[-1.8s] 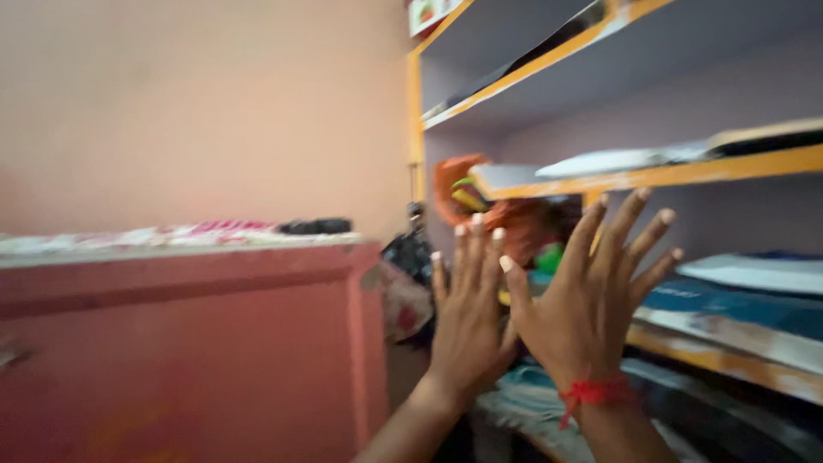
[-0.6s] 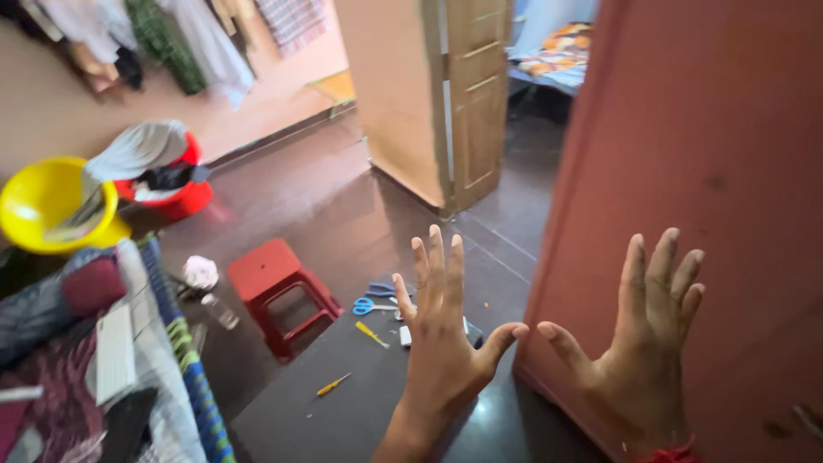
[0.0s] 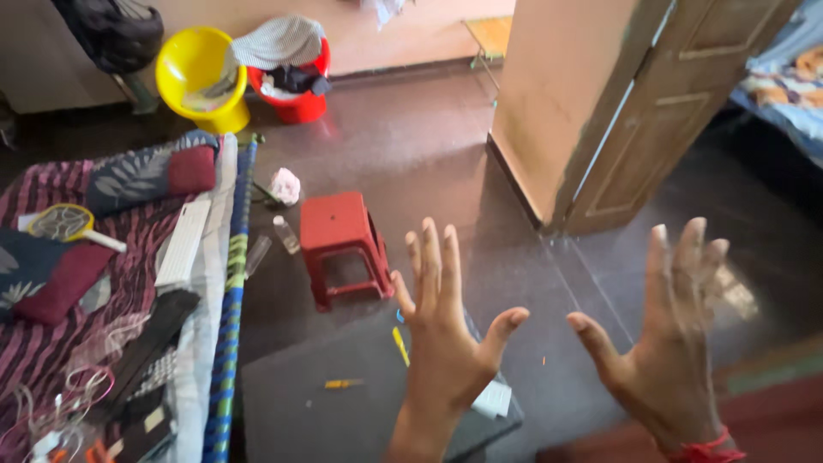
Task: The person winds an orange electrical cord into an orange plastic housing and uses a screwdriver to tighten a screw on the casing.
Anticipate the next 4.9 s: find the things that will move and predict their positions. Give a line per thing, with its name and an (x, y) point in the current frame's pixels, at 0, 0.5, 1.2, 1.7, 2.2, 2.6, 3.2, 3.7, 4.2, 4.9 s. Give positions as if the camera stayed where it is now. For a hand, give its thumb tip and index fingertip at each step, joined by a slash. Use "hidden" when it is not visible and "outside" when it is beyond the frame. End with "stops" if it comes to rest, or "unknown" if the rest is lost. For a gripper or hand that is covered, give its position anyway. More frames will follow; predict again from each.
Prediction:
left hand: (529, 312)/(443, 230) (482, 177)/(420, 122) (441, 94)/(382, 71) (399, 89)/(342, 72) (355, 108)/(301, 101) (329, 104)/(278, 103) (256, 132)/(214, 149) (210, 178)/(171, 197) (220, 267)/(213, 299) (330, 321)/(347, 335)
right hand: (567, 320)/(662, 229) (498, 185)/(557, 110) (454, 93)/(468, 30) (402, 96)/(400, 46) (352, 94)/(337, 44) (321, 90)/(304, 43) (252, 123)/(213, 81) (196, 178)/(143, 147) (168, 253)/(90, 248) (324, 332)/(308, 361)

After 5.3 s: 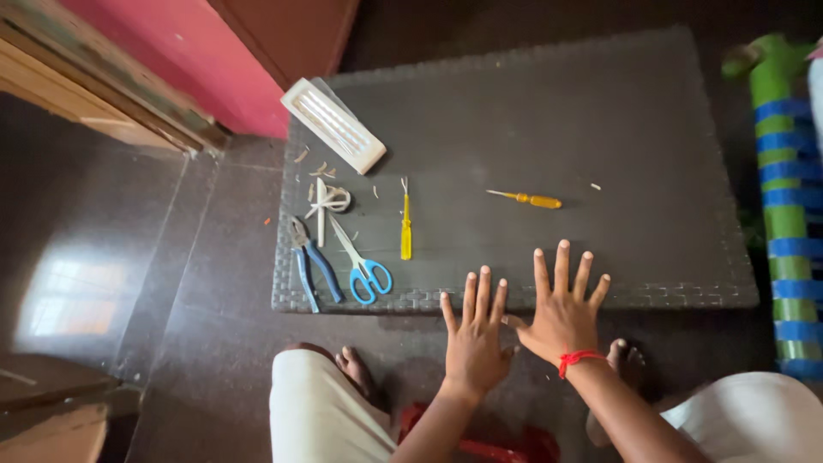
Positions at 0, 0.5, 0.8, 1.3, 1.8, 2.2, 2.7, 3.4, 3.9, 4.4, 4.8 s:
orange-handled screwdriver: (529, 198) (529, 198) (529, 198) (529, 198) (562, 245) (616, 265) (655, 294) (667, 235) (672, 244) stops
left hand: (516, 351)/(500, 281) (506, 347)/(493, 280) (503, 292)/(507, 264) (528, 333)/(518, 301) (530, 327)/(512, 308) (537, 326)/(520, 297) (526, 317)/(506, 290) (531, 295)/(525, 261) outside outside outside
right hand: (506, 320)/(542, 250) (507, 342)/(536, 264) (531, 295)/(550, 243) (553, 265)/(567, 222) (587, 261)/(590, 239) (631, 285)/(613, 266) (669, 287)/(638, 296) (650, 241)/(655, 243) outside outside outside

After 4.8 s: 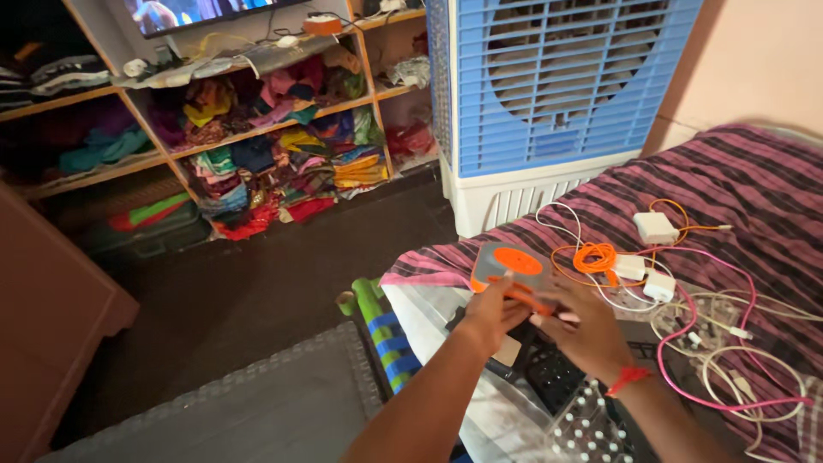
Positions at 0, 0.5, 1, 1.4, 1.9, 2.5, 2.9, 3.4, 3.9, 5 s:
grey and orange extension reel housing: (512, 273) (530, 256) (341, 376) outside outside outside outside outside outside outside
orange electrical cord with plug: (594, 258) (596, 250) (483, 333) outside outside outside outside outside outside outside
left hand: (507, 279)/(517, 289) (516, 276)/(519, 282) (306, 456)/(316, 441) outside outside outside outside outside outside outside
right hand: (544, 322)/(543, 297) (597, 271)/(598, 252) (496, 363)/(501, 344) outside outside outside outside/(299, 440) outside outside outside

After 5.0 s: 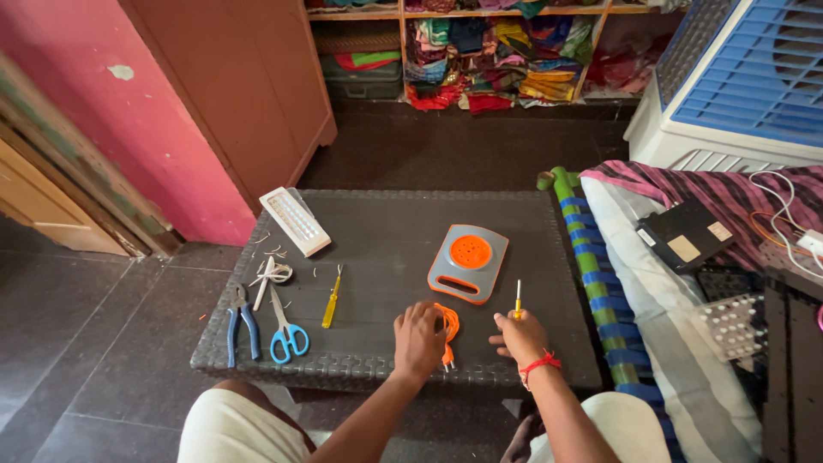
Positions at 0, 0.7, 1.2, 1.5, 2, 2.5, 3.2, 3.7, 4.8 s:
orange-handled screwdriver: (518, 309) (465, 319) (445, 336) (436, 333) (458, 321) (454, 337) (478, 320) (462, 321) (463, 326)
orange electrical cord with plug: (445, 325) (419, 326) (420, 330) (430, 335) (417, 325) (431, 345) (459, 333) (435, 329) (438, 334)
left hand: (443, 326)/(439, 315) (413, 346)/(408, 330) (418, 346)/(418, 342) (426, 354)/(423, 346) (416, 346)/(411, 335) (432, 372)/(430, 354) (396, 340)/(404, 348) (421, 343)/(419, 323) (428, 341)/(436, 329)
right hand: (498, 315)/(503, 321) (451, 334)/(454, 332) (442, 356)/(456, 356) (439, 352)/(434, 348) (449, 337)/(461, 337) (465, 334)/(464, 337) (474, 333)/(495, 340) (451, 331)/(478, 343) (462, 325)/(457, 337)

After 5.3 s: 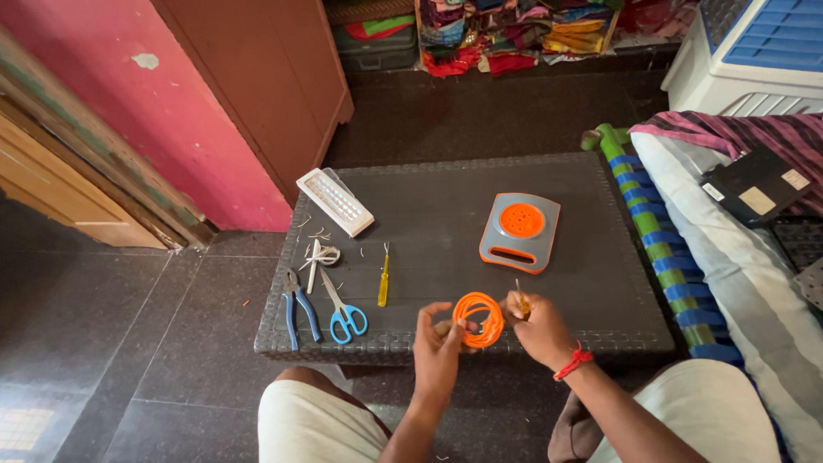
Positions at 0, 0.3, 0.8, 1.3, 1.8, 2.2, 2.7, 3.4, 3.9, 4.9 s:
orange-handled screwdriver: (522, 302) (524, 297) (520, 307) (570, 280) (586, 285) (557, 290) (528, 296) (578, 289) (574, 283) (597, 261)
orange electrical cord with plug: (478, 320) (474, 319) (483, 330) (520, 290) (542, 276) (507, 291) (482, 318) (484, 325) (495, 330) (405, 201)
left hand: (458, 319)/(456, 310) (460, 319)/(454, 316) (468, 327)/(464, 321) (460, 321)/(463, 330) (437, 318)/(446, 312) (479, 330)/(466, 296) (469, 320)/(476, 319) (468, 323)/(473, 327) (477, 325)/(494, 329) (387, 192)/(392, 194)
right hand: (506, 315)/(523, 316) (504, 318)/(521, 319) (487, 322)/(521, 329) (536, 288)/(555, 298) (554, 282)/(571, 290) (531, 285)/(532, 292) (493, 313)/(523, 317) (532, 299)/(560, 310) (526, 289)/(556, 305) (599, 268)/(601, 266)

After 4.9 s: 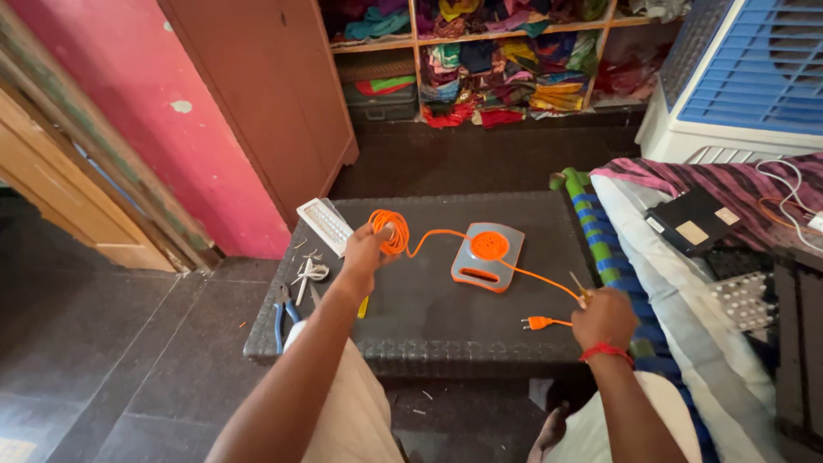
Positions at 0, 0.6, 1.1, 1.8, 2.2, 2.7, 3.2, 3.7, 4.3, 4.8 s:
orange-handled screwdriver: (583, 295) (606, 296) (557, 299) (573, 308) (576, 295) (618, 307) (641, 318) (590, 306) (536, 308) (492, 342)
orange electrical cord with plug: (405, 237) (451, 282) (467, 271) (510, 301) (508, 311) (500, 291) (509, 311) (496, 330) (488, 322) (449, 310)
left hand: (390, 228)/(394, 230) (446, 296)/(441, 278) (437, 257)/(463, 268) (495, 292)/(492, 283) (478, 286)/(469, 287) (425, 255)/(436, 265) (411, 267)/(416, 264) (422, 283)/(411, 271) (487, 324)/(489, 314) (409, 258)/(416, 261)
right hand: (584, 301)/(586, 299) (587, 292)/(591, 302) (557, 299)/(557, 301) (548, 294)/(552, 301) (547, 296)/(546, 305) (583, 292)/(587, 299) (623, 297)/(613, 295) (561, 303)/(567, 309) (507, 315)/(518, 323) (468, 357)/(487, 356)

